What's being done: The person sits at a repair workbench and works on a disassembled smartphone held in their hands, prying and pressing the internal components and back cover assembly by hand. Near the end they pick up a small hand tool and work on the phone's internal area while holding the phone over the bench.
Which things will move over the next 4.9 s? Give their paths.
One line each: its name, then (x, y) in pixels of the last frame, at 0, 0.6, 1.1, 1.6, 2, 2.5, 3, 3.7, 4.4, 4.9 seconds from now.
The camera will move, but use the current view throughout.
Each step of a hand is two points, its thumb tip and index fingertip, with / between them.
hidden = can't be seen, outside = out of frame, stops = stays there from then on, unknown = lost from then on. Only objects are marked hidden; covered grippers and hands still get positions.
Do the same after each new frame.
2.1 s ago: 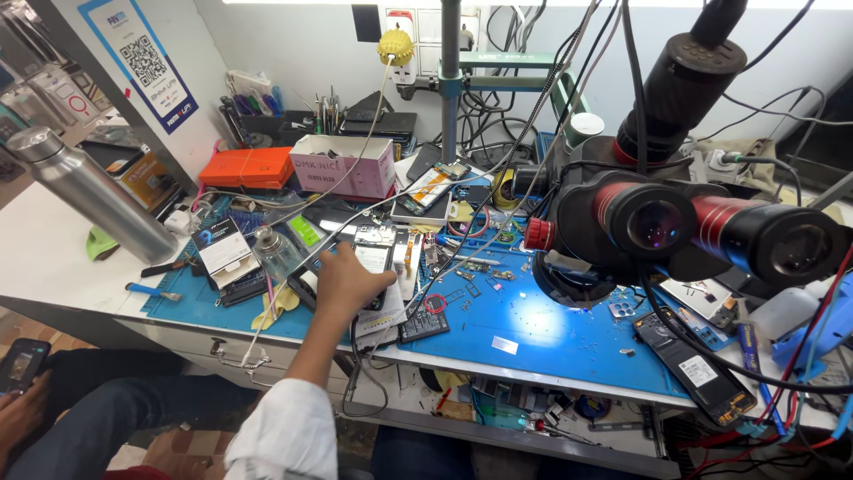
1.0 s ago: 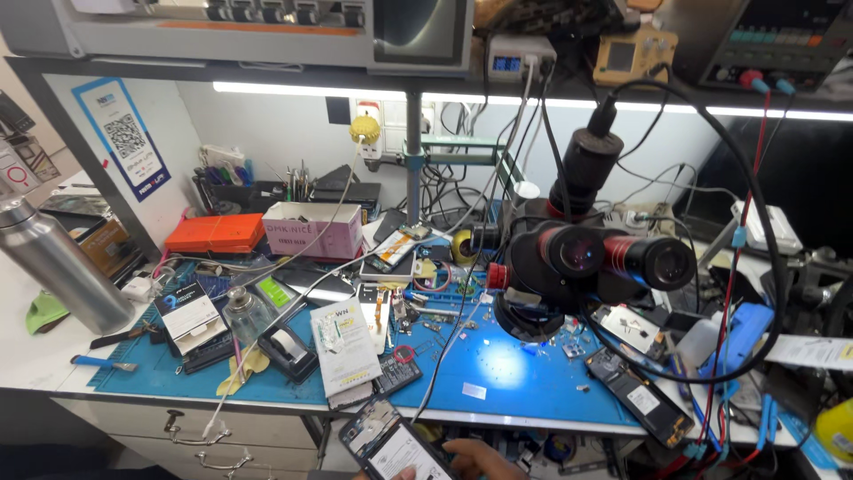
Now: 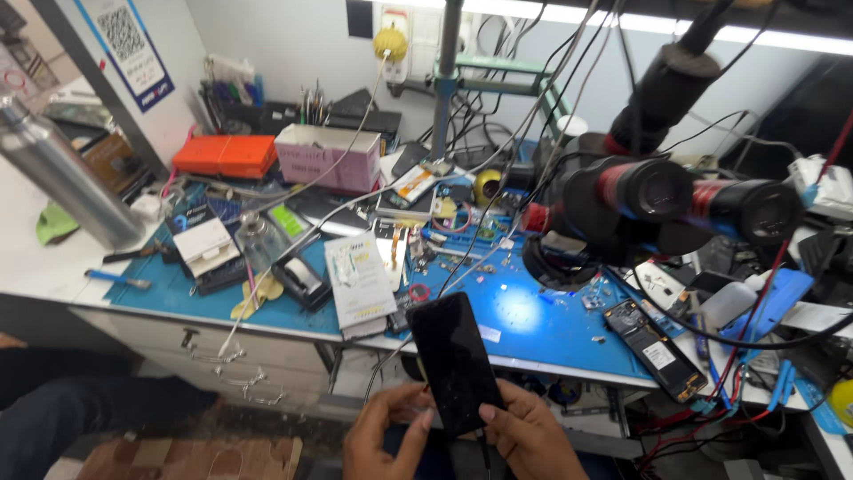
black smartphone with exposed battery: (456, 365) (400, 414) (373, 470) (392, 471) (410, 473) (414, 472) (414, 470) (420, 470) (416, 448) (425, 440)
dark braided charging cable: (467, 247) (449, 276) (439, 291) (439, 302) (440, 304) (440, 305) (438, 304) (440, 304) stops
left hand: (426, 414)/(418, 384) (387, 408)/(386, 350) outside/(361, 438) outside/(389, 443) outside/(402, 447) (406, 474)/(404, 439) (408, 468)/(404, 443) (415, 445)/(416, 412) (415, 408)/(410, 399) (416, 406)/(416, 393)
right hand: (482, 405)/(466, 384) (448, 461)/(440, 424) outside/(402, 470) outside/(396, 467) outside/(413, 462) outside/(411, 455) outside/(413, 453) (443, 472)/(424, 438) (450, 429)/(430, 407) (459, 421)/(436, 397)

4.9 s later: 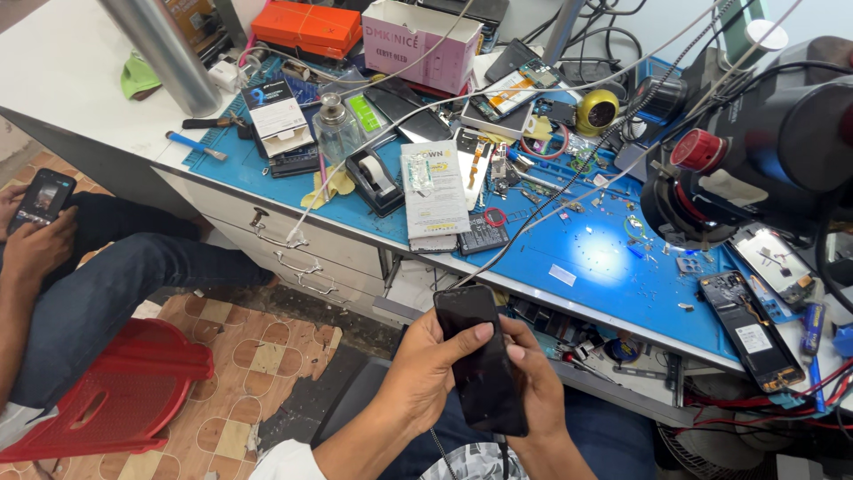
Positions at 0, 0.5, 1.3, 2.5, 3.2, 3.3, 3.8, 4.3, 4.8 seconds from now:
black smartphone with exposed battery: (481, 360) (488, 358) (426, 386) (477, 316) (459, 303) (455, 300) (473, 347) (581, 475) (552, 452)
small blue circuit board: hidden hidden (471, 436) (523, 370) (505, 340) (503, 338) (536, 395) (588, 424) (563, 408)
left hand: (485, 327)/(484, 314) (476, 316)/(487, 307) (383, 272)/(422, 341) (516, 378)/(513, 353) (498, 353)/(491, 325) (496, 351)/(487, 323) (531, 415)/(529, 380) (520, 400)/(548, 404) (546, 448)/(527, 429)
right hand: (517, 351)/(495, 323) (520, 343)/(501, 316) (464, 428)/(441, 420) (534, 382)/(533, 370) (502, 375)/(511, 361) (494, 382)/(502, 364) (547, 397)/(540, 384) (596, 429)/(585, 411) (554, 435)/(571, 420)

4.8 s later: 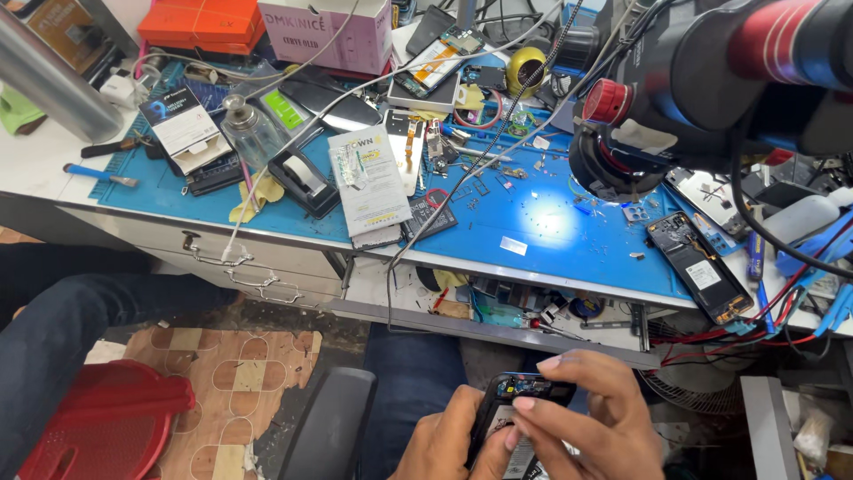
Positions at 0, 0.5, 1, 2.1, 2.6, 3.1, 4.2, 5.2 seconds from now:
black smartphone with exposed battery: (517, 433) (509, 433) (494, 444) (487, 434) (490, 432) (493, 431) (497, 409) (403, 372)
small blue circuit board: (522, 387) (517, 397) (494, 394) (485, 373) (488, 374) (491, 381) (508, 418) hidden
left hand: (513, 429)/(494, 412) (504, 431)/(493, 408) (468, 397)/(485, 403) (474, 387)/(472, 397) (476, 387)/(471, 397) (482, 401)/(473, 379) (494, 418)/(483, 392) (384, 317)/(400, 318)
right hand: (515, 417)/(525, 402) (510, 421)/(520, 404) (478, 436)/(482, 422) (518, 405)/(511, 364) (514, 398)/(516, 367) (516, 390)/(525, 369) (526, 445)/(535, 431) outside/(455, 468)

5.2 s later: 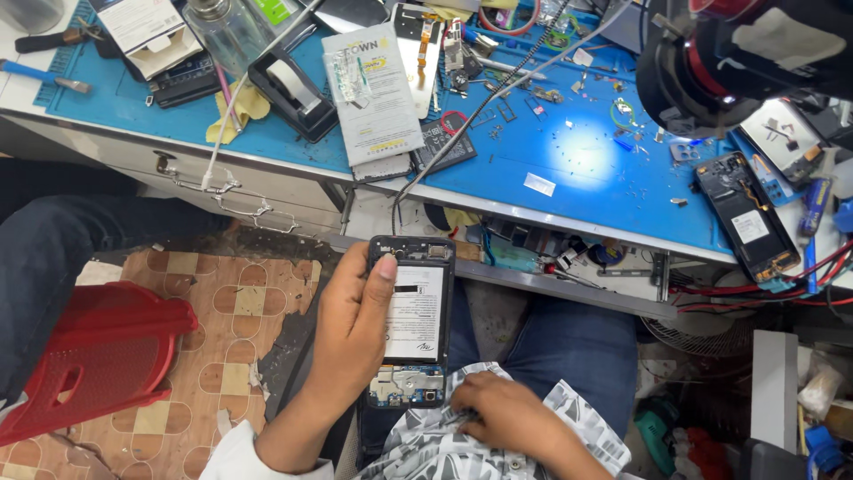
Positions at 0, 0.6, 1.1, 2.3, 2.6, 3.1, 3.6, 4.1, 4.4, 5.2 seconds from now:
black smartphone with exposed battery: (409, 324) (422, 334) (477, 405) (505, 424) (510, 430) (518, 437) (524, 434) (525, 434) (520, 432) (516, 435)
small blue circuit board: hidden hidden (606, 370) (581, 448) (572, 438) (559, 390) (542, 384) (521, 389) (515, 384) (510, 390)
left hand: (388, 263)/(406, 264) (396, 275)/(417, 271) (442, 359)/(470, 345) (490, 376)/(494, 380) (488, 385)/(501, 360) (499, 401)/(492, 350) (507, 406)/(499, 348) (508, 409)/(503, 355) (508, 404)/(504, 352) (503, 409)/(494, 354)
right hand: (461, 430)/(455, 407) (476, 388)/(473, 382) (644, 353)/(630, 345) (613, 452)/(629, 419) (610, 440)/(612, 415) (596, 413)/(600, 379) (571, 396)/(589, 377) (543, 409)/(545, 394) (541, 408)/(538, 385) (528, 389)/(546, 378)

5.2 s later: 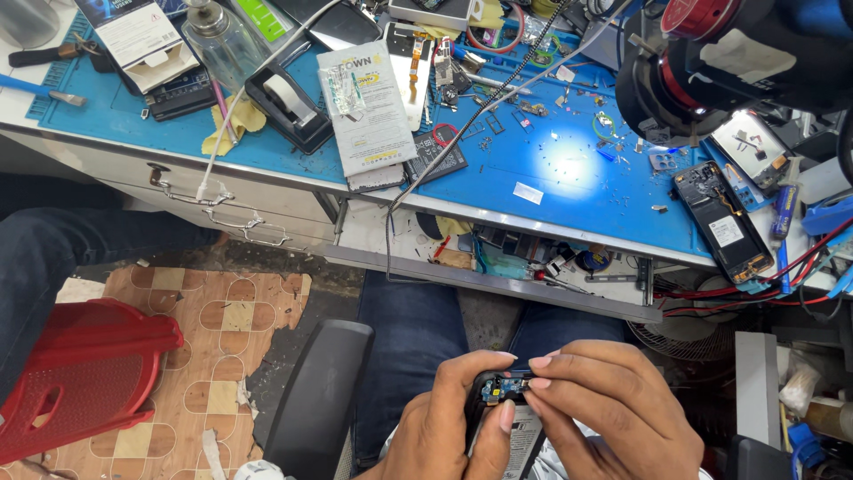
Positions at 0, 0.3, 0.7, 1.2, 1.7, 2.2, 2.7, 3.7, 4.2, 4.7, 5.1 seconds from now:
black smartphone with exposed battery: (514, 433) (516, 435) (502, 430) (513, 440) (500, 426) (502, 422) (503, 419) (501, 423) stops
small blue circuit board: (507, 389) (506, 388) (503, 397) (514, 420) (490, 374) (492, 366) (492, 359) (494, 367) (529, 381) (481, 374) (487, 379)
left hand: (500, 410)/(490, 357) (500, 410)/(492, 358) (502, 426)/(492, 373) (487, 418)/(489, 402) (478, 386)/(489, 359) (479, 384)/(483, 335) (478, 381)/(483, 333) (481, 381)/(484, 332) (487, 393)/(492, 345) (480, 389)/(485, 344) (486, 397)/(492, 344)
right hand: (525, 387)/(542, 375) (522, 389)/(541, 376) (526, 396)/(536, 363) (519, 437)/(526, 391) (517, 384)/(521, 358) (522, 388)/(519, 351) (533, 390)/(522, 346) (518, 381)/(528, 358) (553, 397)/(555, 377) (498, 388)/(503, 363) (507, 384)/(511, 368)

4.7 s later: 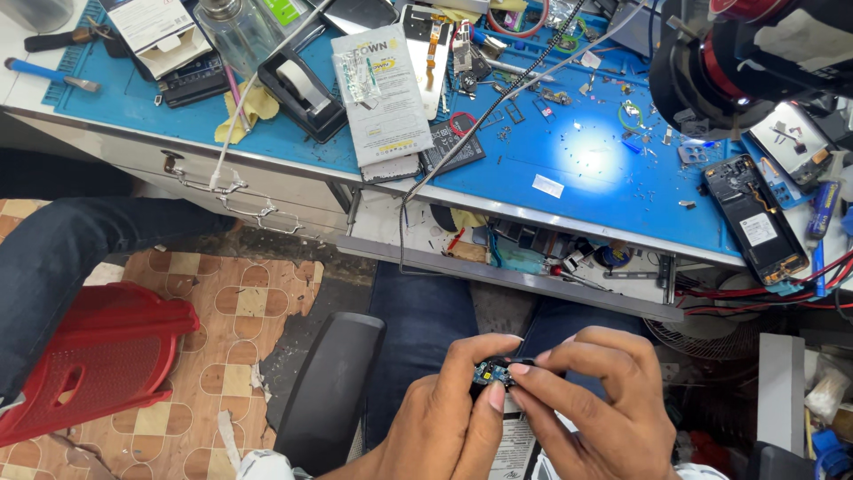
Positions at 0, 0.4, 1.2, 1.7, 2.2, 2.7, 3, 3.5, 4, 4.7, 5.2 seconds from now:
black smartphone with exposed battery: (510, 429) (516, 431) (518, 427) (525, 431) (522, 431) (515, 431) (515, 429) (524, 433) (520, 424) (515, 413) (528, 412)
small blue circuit board: (494, 373) (501, 378) (511, 374) (521, 394) (525, 391) (516, 387) (514, 382) (526, 412) (522, 395) (507, 364) (531, 384)
left hand: (493, 388)/(499, 342) (500, 396)/(506, 343) (498, 394)/(504, 341) (503, 416)/(511, 359) (508, 398)/(506, 385) (495, 392)/(503, 382) (493, 385)/(503, 379) (494, 418)/(502, 401) (496, 406)/(498, 385) (490, 380)/(493, 353) (498, 406)/(489, 371)
right hand: (512, 388)/(518, 364) (521, 385)/(527, 369) (532, 377)/(541, 354) (547, 401)/(557, 364) (550, 405)/(553, 378) (534, 402)/(542, 375) (531, 397)/(538, 372) (540, 425)/(535, 405) (537, 410)/(530, 384) (532, 371)/(531, 357) (518, 404)/(526, 364)

